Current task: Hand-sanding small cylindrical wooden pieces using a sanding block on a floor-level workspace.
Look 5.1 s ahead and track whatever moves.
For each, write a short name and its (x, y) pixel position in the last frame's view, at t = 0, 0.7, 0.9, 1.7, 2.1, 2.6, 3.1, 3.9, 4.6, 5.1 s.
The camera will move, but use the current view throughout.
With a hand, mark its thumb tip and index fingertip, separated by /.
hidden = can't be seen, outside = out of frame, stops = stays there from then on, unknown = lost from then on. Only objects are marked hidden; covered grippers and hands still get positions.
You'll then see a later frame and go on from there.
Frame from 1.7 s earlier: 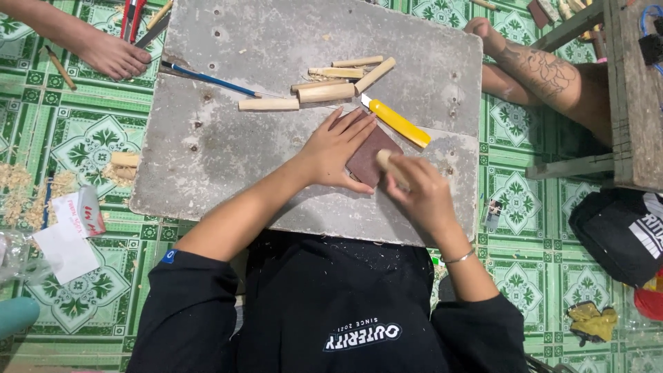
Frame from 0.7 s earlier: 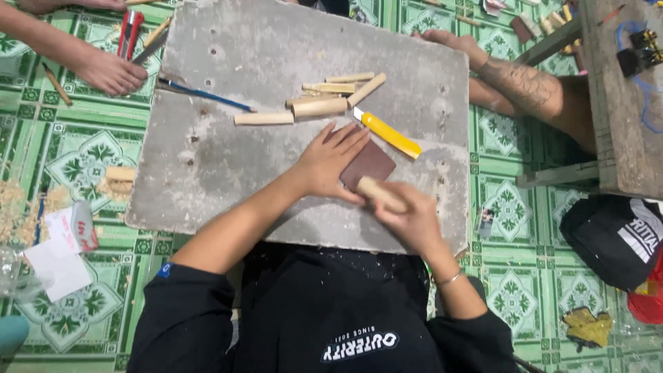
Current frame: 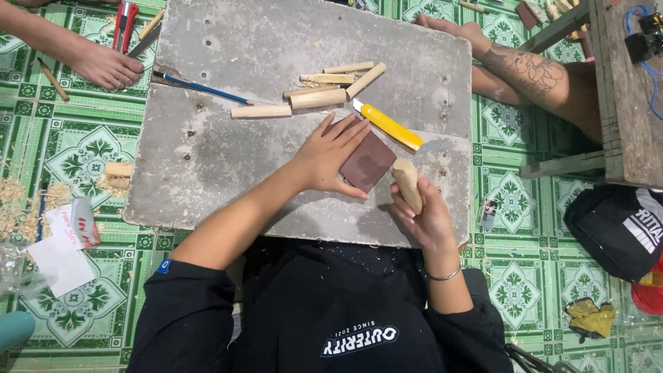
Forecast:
thick pale wooden cylinder: (407, 185) (424, 185) (415, 177) (385, 185) (396, 173) (388, 181) (380, 188) stops
right hand: (419, 181)/(395, 177) (433, 179)/(413, 199) (409, 184)/(402, 174) (377, 194)/(380, 171) (389, 182)/(395, 162) (381, 190)/(386, 170) (375, 196)/(380, 176) (371, 193)/(378, 174) (369, 200)/(376, 180) (372, 195)/(377, 176)

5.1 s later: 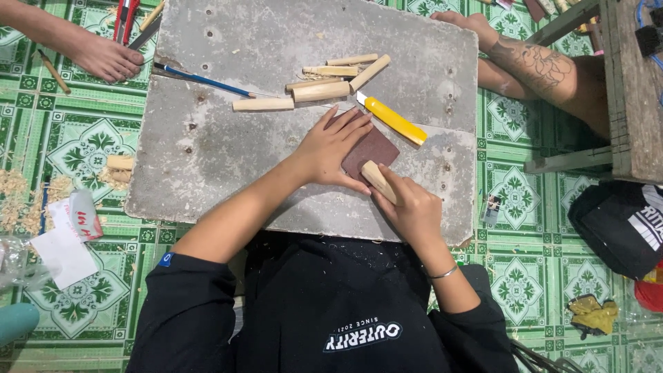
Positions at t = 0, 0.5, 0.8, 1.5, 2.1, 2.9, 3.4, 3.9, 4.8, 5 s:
thick pale wooden cylinder: (379, 182) (377, 183) (385, 174) (397, 168) (405, 170) (385, 184) (386, 182) (391, 178) (414, 175) (421, 179)
right hand: (374, 190)/(379, 170) (372, 191)/(378, 169) (379, 181)/(388, 161) (389, 176)/(394, 158) (397, 175)/(406, 157) (382, 193)/(386, 172) (377, 188)/(386, 170) (381, 184)/(391, 166) (422, 171)/(407, 173) (435, 171)/(418, 178)

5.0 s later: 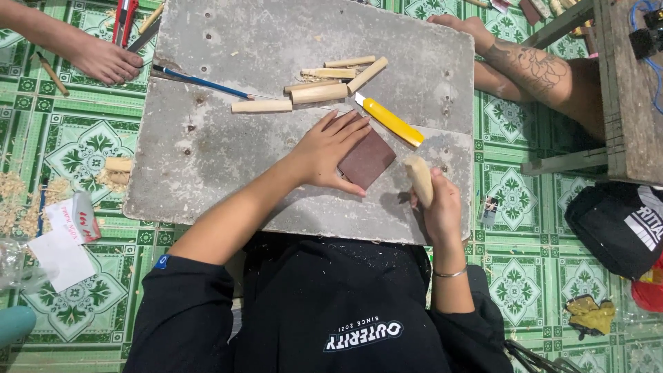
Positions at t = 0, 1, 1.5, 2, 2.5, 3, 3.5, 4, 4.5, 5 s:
thick pale wooden cylinder: (420, 180) (390, 174) (389, 177) (413, 174) (377, 190) (391, 171) (392, 176) (413, 190) (420, 191) (415, 187)
right hand: (433, 172)/(417, 180) (383, 181)/(387, 161) (385, 188)/(384, 167) (406, 179)/(412, 159) (370, 196)/(374, 178) (386, 181)/(387, 163) (380, 185)/(390, 163) (426, 177)/(400, 177) (432, 179)/(405, 174) (414, 189)/(408, 174)

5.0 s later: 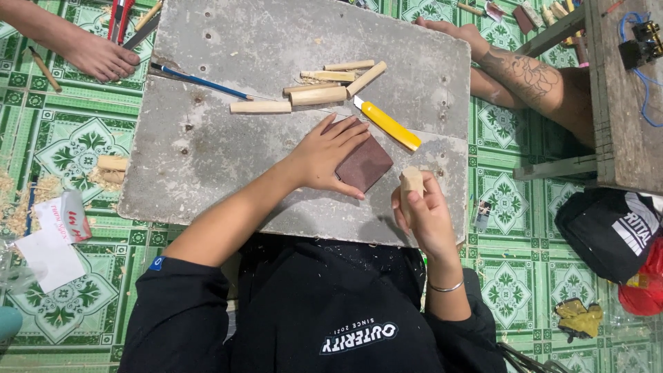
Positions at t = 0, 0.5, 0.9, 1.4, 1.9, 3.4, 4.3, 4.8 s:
thick pale wooden cylinder: (412, 191) (387, 180) (381, 187) (376, 190) (380, 189) (419, 176) (395, 185) (385, 190)
right hand: (411, 193)/(406, 178) (381, 192)/(388, 170) (374, 200)/(376, 176) (372, 200)/(373, 177) (371, 198)/(377, 178) (407, 181)/(420, 163) (388, 193)/(393, 173) (381, 199)/(384, 178)

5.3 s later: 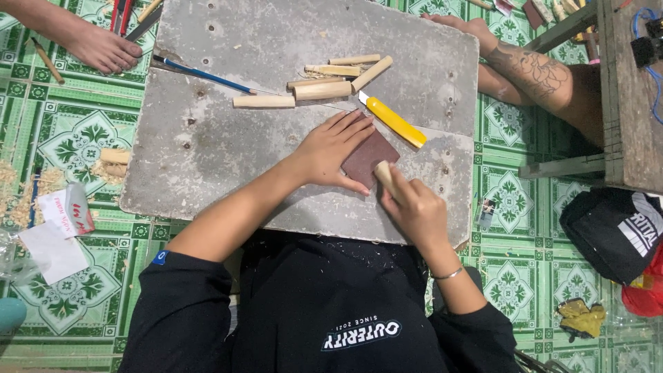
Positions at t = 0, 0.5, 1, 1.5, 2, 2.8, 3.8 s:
thick pale wooden cylinder: (388, 180) (402, 176) (393, 189) (411, 190) (413, 181) (401, 168) (392, 195)
right hand: (388, 190)/(388, 172) (398, 183)/(401, 167) (382, 198)/(385, 175) (422, 185)/(401, 182) (414, 184)/(407, 171) (399, 178)/(399, 157) (386, 202)/(384, 179)

